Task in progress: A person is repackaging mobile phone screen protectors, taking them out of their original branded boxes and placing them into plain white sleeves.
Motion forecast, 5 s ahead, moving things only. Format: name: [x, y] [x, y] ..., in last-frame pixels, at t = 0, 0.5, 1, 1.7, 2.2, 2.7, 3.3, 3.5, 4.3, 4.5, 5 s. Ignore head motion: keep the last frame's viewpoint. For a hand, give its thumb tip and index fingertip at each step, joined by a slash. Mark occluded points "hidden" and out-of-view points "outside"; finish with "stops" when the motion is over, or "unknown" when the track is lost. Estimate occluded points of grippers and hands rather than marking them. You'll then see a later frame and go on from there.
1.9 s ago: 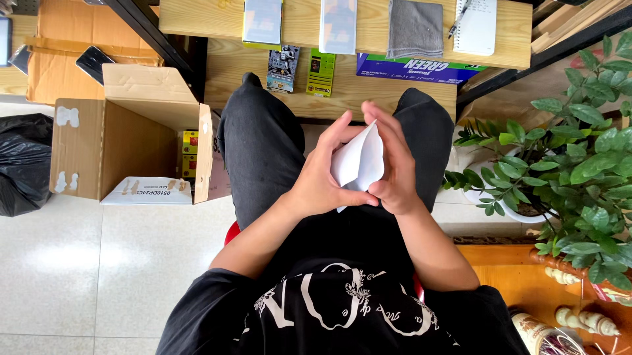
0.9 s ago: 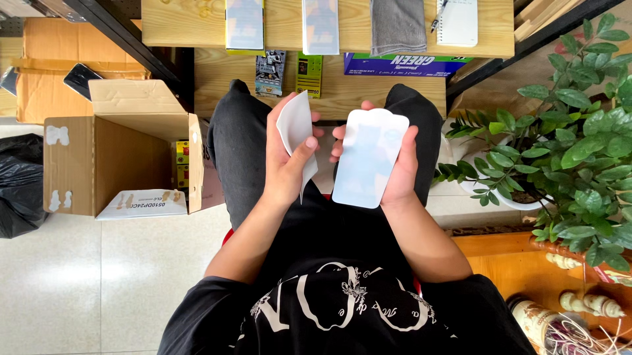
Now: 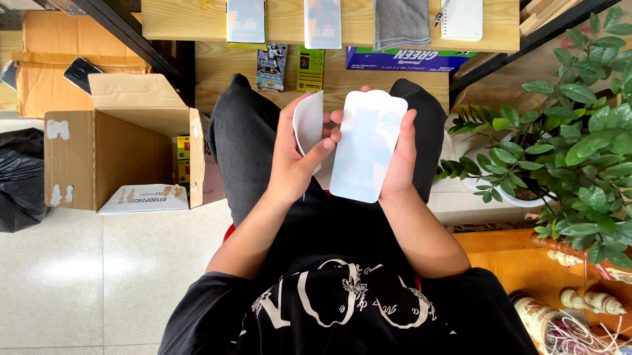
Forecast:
right hand: [408, 114]/[364, 87] [417, 118]/[361, 91] [407, 118]/[357, 93] [401, 107]/[358, 89] [399, 105]/[356, 87] [402, 105]/[355, 86] [401, 103]/[357, 93] [402, 106]/[357, 95] [403, 110]/[359, 97] [403, 110]/[355, 95] [410, 113]/[356, 87]

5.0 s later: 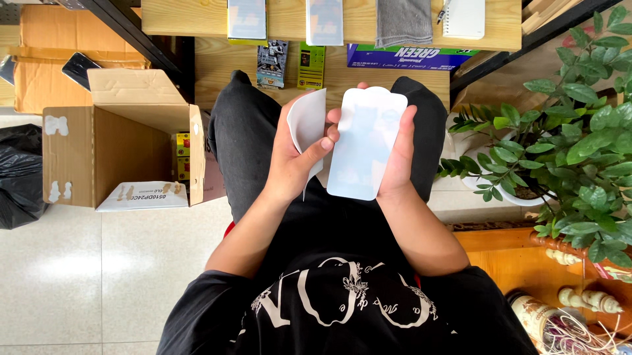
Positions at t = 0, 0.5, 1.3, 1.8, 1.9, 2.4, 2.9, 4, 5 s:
white paper sleeve: [308, 125] [308, 126] [307, 127] [305, 131] [312, 136] [328, 131] [322, 136] [324, 156] [334, 144]
screen protector with white backing: [365, 143] [365, 144] [365, 145] [373, 135] [377, 128] [444, 117] [414, 112] hidden hidden
left hand: [332, 141]/[313, 95] [331, 141]/[312, 95] [329, 141]/[312, 97] [321, 131]/[307, 94] [307, 121]/[320, 102] [327, 133]/[326, 126] [327, 134]/[330, 133] [338, 136]/[334, 131] [322, 135]/[296, 147]
right hand: [413, 109]/[359, 83] [413, 112]/[357, 87] [417, 114]/[357, 87] [418, 119]/[374, 81] [417, 122]/[389, 74] [497, 138]/[533, 65] [468, 106]/[480, 66] [342, 130]/[338, 126] [356, 137]/[378, 151]

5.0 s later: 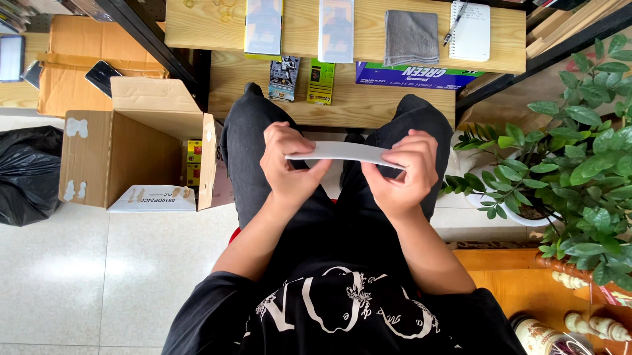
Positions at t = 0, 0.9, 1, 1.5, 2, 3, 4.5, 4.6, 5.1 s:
white paper sleeve: [344, 153] [349, 157] [346, 148] [341, 144] [324, 108] [265, 12] [263, 24] stops
white paper sleeve: [336, 31] [336, 31] [336, 31] [336, 31] [336, 31] [336, 31] [349, 41] [344, 66] [335, 125]
left hand: [333, 145]/[308, 154] [329, 150]/[318, 141] [329, 142]/[316, 134] [324, 134]/[314, 126] [319, 118]/[316, 114] [280, 32]/[252, 12] [325, 81]/[321, 76] [315, 66]/[321, 62] [304, 91]/[347, 76]
right hand: [365, 147]/[385, 161] [374, 164]/[373, 148] [369, 151]/[368, 140] [362, 145]/[360, 139] [349, 134]/[348, 132] [334, 142]/[328, 143] [359, 74]/[362, 79] [357, 99]/[361, 102] [341, 163]/[339, 161]

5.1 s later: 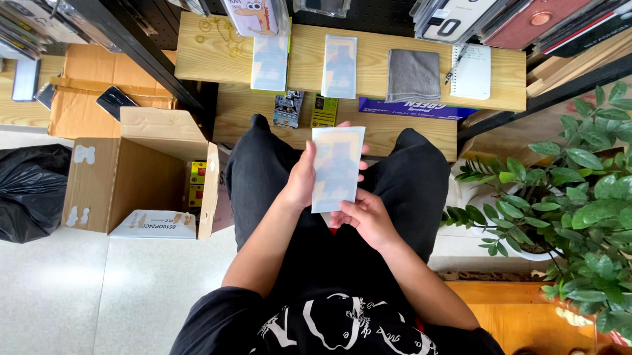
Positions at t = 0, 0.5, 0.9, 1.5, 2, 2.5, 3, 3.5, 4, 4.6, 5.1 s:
white paper sleeve: [337, 169] [338, 180] [350, 217] [370, 262] [362, 254] [338, 238] [321, 222] [308, 208] [301, 208] [302, 205] [288, 198]
yellow tiger-print screen protector: hidden [340, 130] [366, 165] [438, 171] [433, 168] [359, 217] [341, 206] [325, 190] [318, 191] [322, 191] [305, 182]
left hand: [307, 140]/[350, 123] [315, 151]/[364, 156] [336, 180]/[377, 185] [362, 226]/[409, 242] [363, 215]/[411, 228] [341, 183]/[388, 196] [320, 171]/[368, 176] [299, 158]/[346, 156] [285, 154]/[341, 153] [293, 154]/[341, 144] [264, 143]/[323, 138]
right hand: [342, 203]/[340, 201] [338, 213]/[342, 204] [397, 196]/[384, 170] [519, 154]/[468, 105] [517, 145]/[468, 110] [407, 173]/[364, 158] [375, 207]/[368, 153] [338, 249]/[325, 199] [343, 262]/[331, 218] [314, 256]/[303, 206] [302, 276]/[289, 236]

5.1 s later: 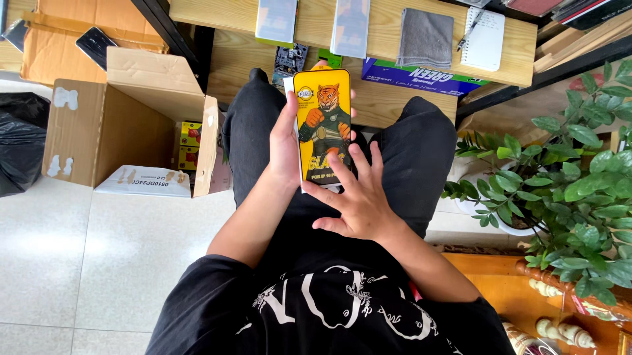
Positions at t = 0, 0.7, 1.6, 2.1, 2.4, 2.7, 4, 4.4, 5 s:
white paper sleeve: [306, 142] [310, 144] [323, 154] [331, 168] [330, 162] [343, 170] [333, 164] [317, 150] [307, 140]
yellow tiger-print screen protector: [324, 127] [329, 130] [343, 143] [351, 156] [351, 148] [358, 160] [348, 155] [331, 135] [313, 122]
left hand: [284, 78]/[346, 81] [292, 87]/[347, 85] [310, 99]/[366, 105] [330, 120]/[376, 133] [325, 107]/[371, 119] [344, 123]/[384, 133] [322, 109]/[368, 126] [303, 95]/[350, 106] [276, 90]/[294, 66]
right hand: [312, 228]/[301, 186] [308, 233]/[295, 196] [327, 220]/[311, 181] [380, 171]/[381, 111] [337, 211]/[323, 164] [354, 183]/[343, 132] [386, 171]/[388, 106] [364, 191]/[358, 135] [354, 207]/[347, 162]

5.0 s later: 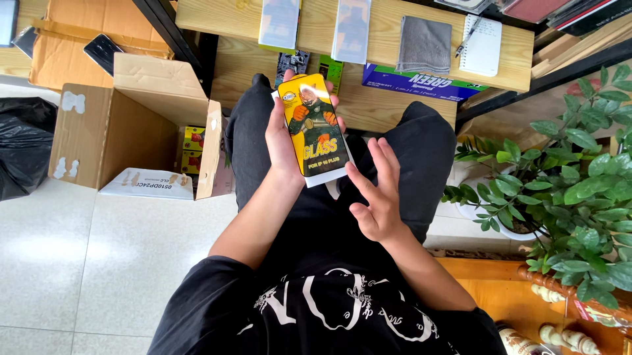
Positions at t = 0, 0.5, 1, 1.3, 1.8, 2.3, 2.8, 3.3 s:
white paper sleeve: [308, 143] [311, 147] [310, 149] [312, 148] [322, 149] [358, 163] [374, 160] [373, 157]
yellow tiger-print screen protector: [314, 125] [319, 135] [318, 133] [321, 133] [334, 137] [368, 169] [388, 160] [394, 154]
left hand: [278, 94]/[296, 71] [287, 104]/[301, 86] [284, 100]/[300, 87] [285, 100]/[302, 88] [319, 108]/[316, 89] [359, 145]/[375, 114] [391, 180]/[368, 112] [393, 190]/[373, 118]
right hand: [354, 208]/[347, 163] [331, 219]/[320, 181] [354, 208]/[346, 173] [354, 210]/[349, 173] [352, 222]/[336, 186] [386, 197]/[366, 153] [409, 177]/[387, 125] [395, 187]/[391, 116]

